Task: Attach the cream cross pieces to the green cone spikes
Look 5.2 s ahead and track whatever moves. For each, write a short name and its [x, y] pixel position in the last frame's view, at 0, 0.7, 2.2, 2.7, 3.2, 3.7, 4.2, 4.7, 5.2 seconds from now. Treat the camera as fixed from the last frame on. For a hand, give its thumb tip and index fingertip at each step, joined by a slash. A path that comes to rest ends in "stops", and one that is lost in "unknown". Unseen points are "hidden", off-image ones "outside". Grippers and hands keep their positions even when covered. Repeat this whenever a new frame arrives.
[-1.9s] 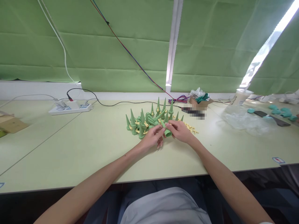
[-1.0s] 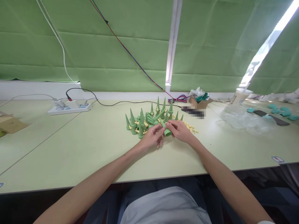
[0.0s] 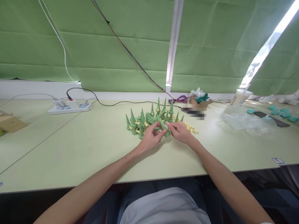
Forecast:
left hand: [168, 131]/[163, 132] [168, 132]/[166, 130] [164, 125]/[165, 137] [166, 127]/[166, 137] [170, 135]/[163, 135] [168, 132]/[165, 133] [168, 131]/[163, 130] [169, 132]/[165, 131] [167, 134]/[169, 126]

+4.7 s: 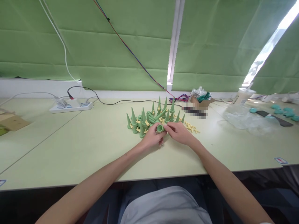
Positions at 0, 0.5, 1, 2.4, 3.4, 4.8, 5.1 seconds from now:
left hand: [170, 131]/[166, 130] [168, 133]/[170, 125] [168, 134]/[170, 121] [167, 127]/[167, 131] stops
right hand: [164, 125]/[173, 132] [166, 123]/[173, 131] [168, 121]/[174, 130] [167, 123]/[172, 131] stops

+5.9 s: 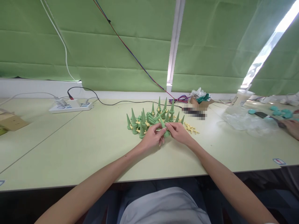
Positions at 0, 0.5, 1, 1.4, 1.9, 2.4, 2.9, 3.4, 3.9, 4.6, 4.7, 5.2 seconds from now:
green cone spike: [164, 129] [162, 132] [162, 132] [162, 133] [162, 133] [162, 133] [162, 133] [162, 133] [163, 134] [163, 137] [163, 137] [161, 131]
cream cross piece: [166, 129] [163, 128] [164, 130] [164, 131] [164, 131] [164, 131] [164, 131] [164, 130] [164, 132] [167, 137] [167, 137] [165, 134]
left hand: [168, 128]/[166, 131] [165, 124]/[164, 131] [166, 125]/[165, 134] [166, 127]/[165, 135] [166, 126]/[166, 136] [165, 126]/[167, 135] [166, 125]/[165, 135] [164, 124]/[162, 134] [165, 124]/[167, 133] [167, 129]/[167, 133] [166, 130]/[166, 133] [163, 131]/[162, 134]
right hand: [166, 124]/[172, 132] [163, 128]/[172, 134] [160, 133]/[172, 136] [160, 133]/[171, 137] [160, 133]/[171, 137] [160, 134]/[171, 138] [159, 134]/[172, 137] [161, 132]/[172, 136] [164, 127]/[172, 133] stops

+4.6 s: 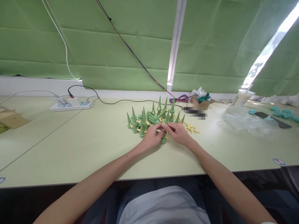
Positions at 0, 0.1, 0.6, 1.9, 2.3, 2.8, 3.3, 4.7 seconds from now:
green cone spike: [164, 136] [163, 136] [161, 130] stops
left hand: [167, 128]/[167, 132] [167, 130]/[167, 132] [163, 130]/[162, 133] [165, 125]/[163, 120] [175, 147]/[170, 152] [174, 151]/[170, 155] [177, 163]/[178, 164] [177, 157]/[172, 160]
right hand: [164, 126]/[174, 132] [164, 126]/[174, 132] [164, 127]/[172, 133] [171, 122]/[168, 121] [173, 127]/[166, 122] [170, 126]/[165, 123] [160, 135]/[155, 136] [160, 140]/[155, 143]

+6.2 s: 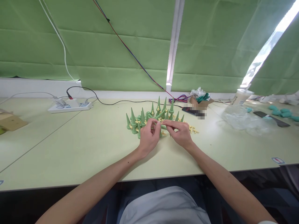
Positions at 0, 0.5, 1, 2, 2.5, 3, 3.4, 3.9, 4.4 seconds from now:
right hand: [168, 125]/[161, 126] [168, 125]/[162, 126] [167, 127]/[159, 127] [165, 129]/[161, 128] [162, 129]/[161, 127] [163, 127]/[162, 127] [163, 128]/[162, 127] [163, 128]/[162, 128] [163, 126]/[161, 126]

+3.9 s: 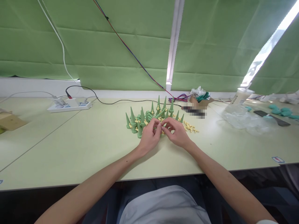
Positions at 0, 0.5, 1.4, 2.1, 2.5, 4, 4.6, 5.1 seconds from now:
green cone spike: [160, 133] [160, 133] [160, 133] [160, 133] [160, 130] [156, 123] stops
cream cross piece: [164, 134] [164, 134] [164, 134] [164, 134] [164, 135] [162, 123] stops
small cream piece: [161, 125] [160, 123] [162, 123] [165, 121] [167, 121] [167, 120] [167, 120] [165, 121]
left hand: [162, 124]/[161, 127] [162, 122]/[160, 126] [162, 123]/[160, 129] [160, 123]/[158, 124] [162, 130]/[160, 132] [160, 123]/[154, 130] stops
right hand: [163, 128]/[162, 127] [163, 125]/[161, 125] [165, 122]/[163, 126] [166, 122]/[166, 125] [168, 121]/[168, 125] [168, 121]/[168, 125] [167, 121]/[168, 126] [165, 122]/[166, 127]

